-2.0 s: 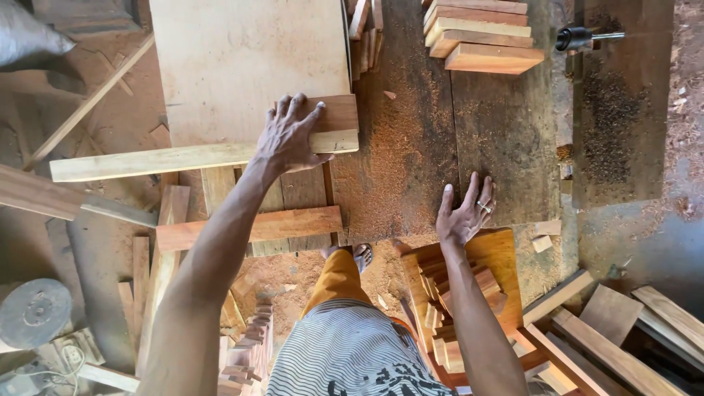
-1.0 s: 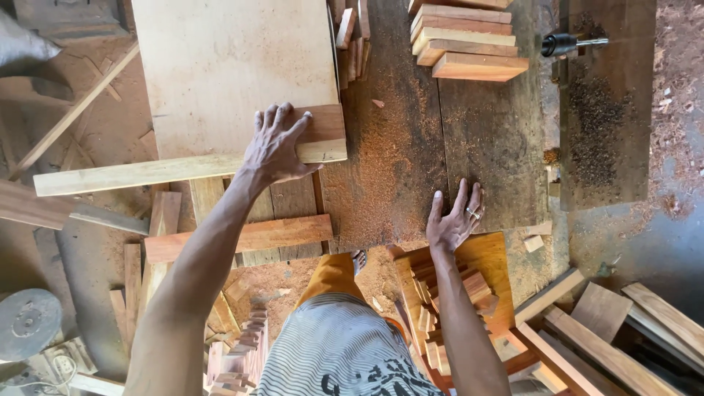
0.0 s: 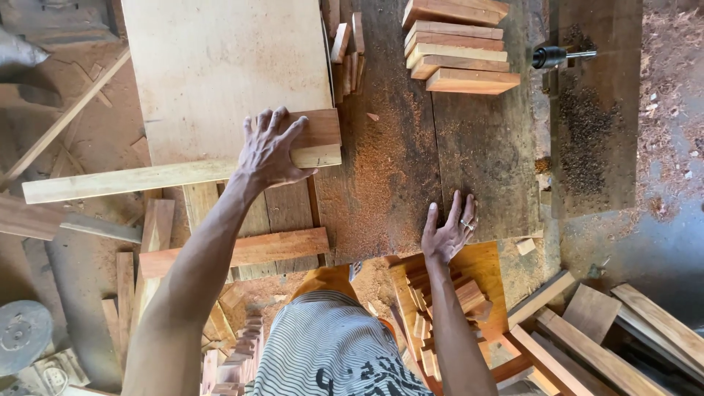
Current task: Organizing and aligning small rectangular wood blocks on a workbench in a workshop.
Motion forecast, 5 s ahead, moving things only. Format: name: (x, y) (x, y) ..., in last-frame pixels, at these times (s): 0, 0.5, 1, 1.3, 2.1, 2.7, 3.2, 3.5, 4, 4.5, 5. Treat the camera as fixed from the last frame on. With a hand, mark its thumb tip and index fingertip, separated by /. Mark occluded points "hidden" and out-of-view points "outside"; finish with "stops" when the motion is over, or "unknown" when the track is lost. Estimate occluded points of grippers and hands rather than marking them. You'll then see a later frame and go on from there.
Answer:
plywood saw sled with wooden fence: (230, 82) (230, 82) (232, 77) (226, 59) (219, 21) (291, 105) (282, 59) stops
reddish-brown wood block: (305, 129) (306, 128) (308, 125) (302, 119) (301, 96) (299, 173) (287, 138) (359, 203) (507, 306) (496, 313) (496, 313)
orange-red wood block: (473, 81) (473, 81) (473, 81) (473, 81) (473, 81) (473, 81) (473, 81) (473, 81) (473, 81) (481, 108) (483, 170)
brown wood block: (461, 65) (461, 65) (461, 65) (461, 65) (461, 65) (461, 65) (461, 65) (461, 65) (461, 65) (488, 95) (487, 162)
pale yellow wood block: (458, 53) (458, 53) (458, 53) (458, 53) (458, 53) (458, 53) (458, 53) (458, 53) (458, 53) (492, 81) (488, 149)
stack of pinkish wood blocks: (455, 27) (455, 27) (455, 27) (455, 27) (455, 27) (455, 27) (455, 27) (455, 27) (455, 27) (473, 52) (474, 120)
left hand: (312, 179)/(304, 121) (314, 177)/(306, 120) (315, 173)/(305, 117) (309, 169)/(301, 113) (306, 145)/(300, 91) (327, 179)/(338, 152) (264, 146)/(263, 136) (350, 252)/(354, 237) (448, 293)/(449, 263) (472, 126)/(507, 40) (460, 182)/(502, 118)
right hand: (434, 205)/(459, 192) (433, 206)/(458, 192) (435, 206)/(459, 193) (434, 208)/(458, 195) (441, 216)/(464, 203) (434, 225)/(458, 209) (448, 281)/(462, 266) (427, 306)/(448, 281) (468, 290)/(505, 307) (446, 336)/(485, 342) (452, 299)/(480, 301)

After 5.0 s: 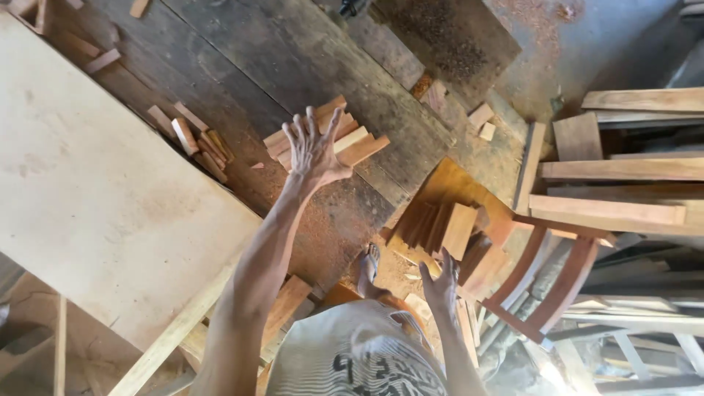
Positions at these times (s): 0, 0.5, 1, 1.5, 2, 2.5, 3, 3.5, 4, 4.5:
orange-red wood block: (361, 154) (361, 172) (351, 162) (291, 213) (228, 248) (233, 234) (228, 234) (223, 227) stops
brown wood block: (350, 152) (352, 172) stops
pale yellow wood block: (340, 144) (342, 165) stops
stack of pinkish wood blocks: (310, 131) (326, 145) stops
left hand: (348, 178)/(337, 109) (346, 178)/(366, 158) (355, 177)/(356, 156) (257, 238)/(268, 210) (228, 257)/(207, 240) (230, 248)/(215, 230) (262, 263)/(208, 225) (260, 261)/(206, 223) stops
right hand: (421, 266)/(446, 250) (411, 254)/(428, 232) (400, 224)/(410, 204) (378, 190)/(397, 173) (382, 198)/(399, 185) (383, 196)/(402, 182) stops

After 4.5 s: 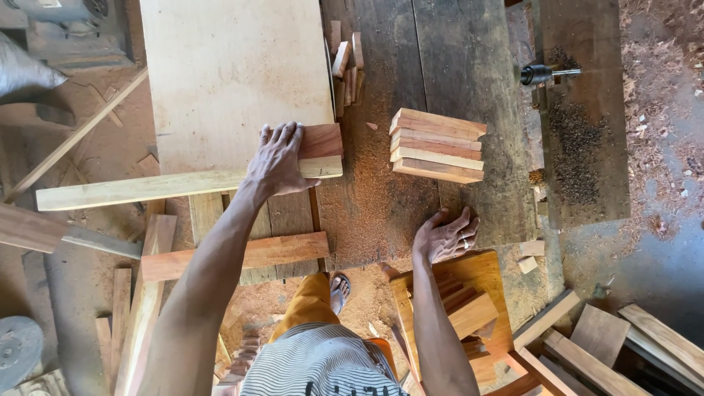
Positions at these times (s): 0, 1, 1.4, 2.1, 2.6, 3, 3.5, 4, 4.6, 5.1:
plywood saw sled with wooden fence: (240, 86) (233, 64) (239, 48) (246, 58) (245, 128) stops
orange-red wood block: (306, 142) (305, 127) (304, 118) (315, 154) (317, 190) (455, 288) (506, 348) (487, 343) stops
brown wood block: (438, 171) (438, 171) (438, 171) (438, 171) (438, 171) (438, 171) (438, 171) (432, 233) (298, 179) (307, 171)
left hand: (318, 188)/(297, 125) (314, 172)/(294, 110) (313, 163)/(294, 103) (317, 183)/(301, 131) (308, 211)/(306, 199) (439, 322)/(438, 307) (442, 241)/(451, 222) (408, 235)/(421, 222) (297, 184)/(295, 163) (290, 178)/(293, 158)
right hand: (447, 211)/(470, 209) (447, 218)/(471, 216) (446, 223)/(471, 219) (453, 226)/(478, 223) (460, 234)/(486, 232) (464, 297)/(495, 285) (483, 333)/(531, 354) (487, 300)/(521, 301) (447, 234)/(474, 230) (445, 232)/(470, 229)

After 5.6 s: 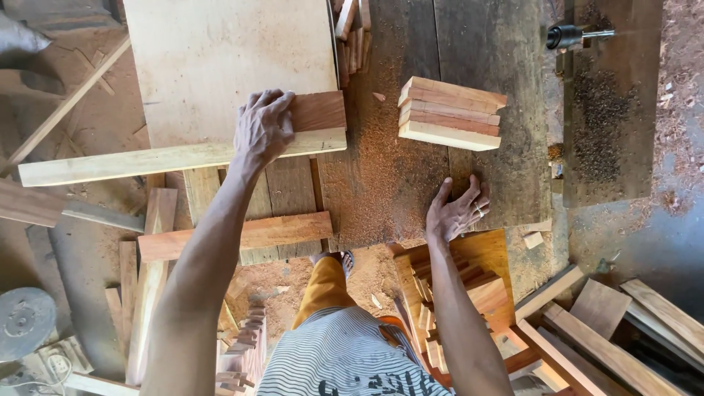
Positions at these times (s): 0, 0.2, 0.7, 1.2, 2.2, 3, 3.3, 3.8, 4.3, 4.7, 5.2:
plywood saw sled with wooden fence: (231, 73) (231, 73) (231, 73) (233, 58) outside (236, 43) stops
brown wood block: (307, 112) (307, 113) (305, 111) (307, 102) (305, 70) (306, 107) (263, 102) (282, 122) (312, 117) stops
left hand: (285, 114)/(290, 93) (286, 113)/(292, 94) (311, 132)/(287, 84) (307, 156)/(296, 87) (305, 121)/(292, 53) (303, 99)/(295, 94) (260, 93)/(245, 92) (298, 129)/(281, 103) (305, 125)/(298, 98) (301, 122)/(299, 96) (331, 165)/(303, 94)
right hand: (449, 179)/(475, 176) (449, 179)/(474, 176) (449, 179)/(474, 176) (452, 178)/(476, 176) (454, 199)/(478, 196) (456, 182)/(480, 177) stops

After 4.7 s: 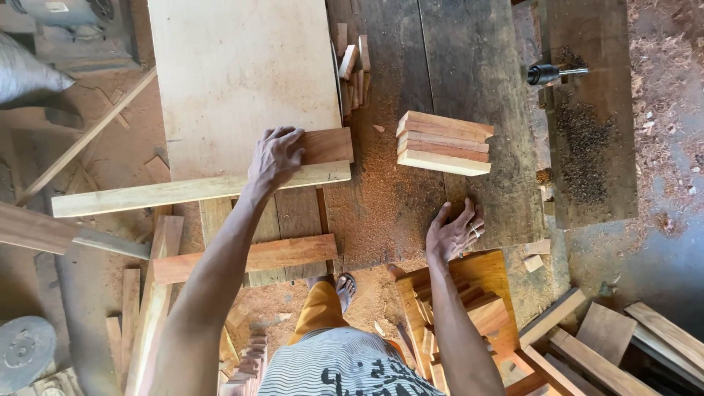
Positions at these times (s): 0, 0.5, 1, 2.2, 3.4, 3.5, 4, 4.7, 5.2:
plywood saw sled with wooden fence: (245, 88) (245, 88) (244, 82) (237, 55) (239, 172) stops
brown wood block: (313, 146) (314, 151) (314, 147) (305, 113) (506, 363) (538, 392) outside stops
pale yellow wood block: (443, 163) (443, 163) (443, 163) (443, 163) (443, 163) (443, 163) (446, 214) (426, 279) (286, 208)
left hand: (303, 153)/(301, 130) (329, 192)/(305, 128) (317, 189)/(306, 129) (311, 160)/(300, 101) (461, 386)/(460, 365) (464, 367)/(457, 357) (444, 235)/(455, 218) (413, 304)/(421, 252) (291, 221)/(286, 188)
right hand: (448, 204)/(469, 200) (448, 207)/(469, 202) (447, 207)/(468, 203) (450, 221)/(472, 215) (487, 357)/(497, 363) (503, 373)/(514, 390) outside (503, 327)/(532, 327) (447, 250)/(475, 246)

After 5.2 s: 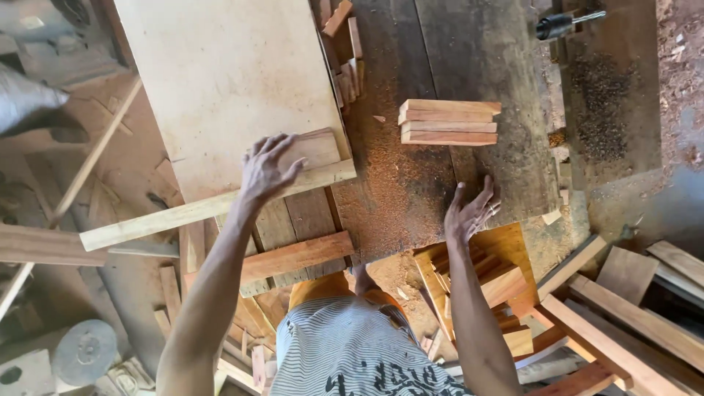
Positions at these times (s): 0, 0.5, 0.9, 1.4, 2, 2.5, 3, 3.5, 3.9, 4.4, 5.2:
pale yellow wood block: (297, 154) (307, 147) (308, 149) (304, 149) (290, 144) (254, 185) (238, 190) (250, 196) (222, 160) (239, 100) (295, 146)
left hand: (303, 165)/(293, 133) (306, 151)/(297, 128) (303, 150)/(299, 130) (300, 149)/(297, 129) (286, 156)/(271, 127) (237, 201)/(248, 186) (209, 222)/(223, 197) (230, 216)/(243, 196) (204, 168)/(208, 165) (209, 116)/(221, 112) (307, 150)/(298, 125)
right hand: (461, 181)/(490, 174) (455, 178)/(483, 174) (455, 178)/(481, 175) (454, 179)/(481, 175) (456, 180)/(481, 175) (459, 196)/(483, 192) (463, 195)/(487, 191) (464, 199)/(490, 196) (460, 196)/(484, 191) (459, 190)/(484, 186) (456, 176)/(481, 172)

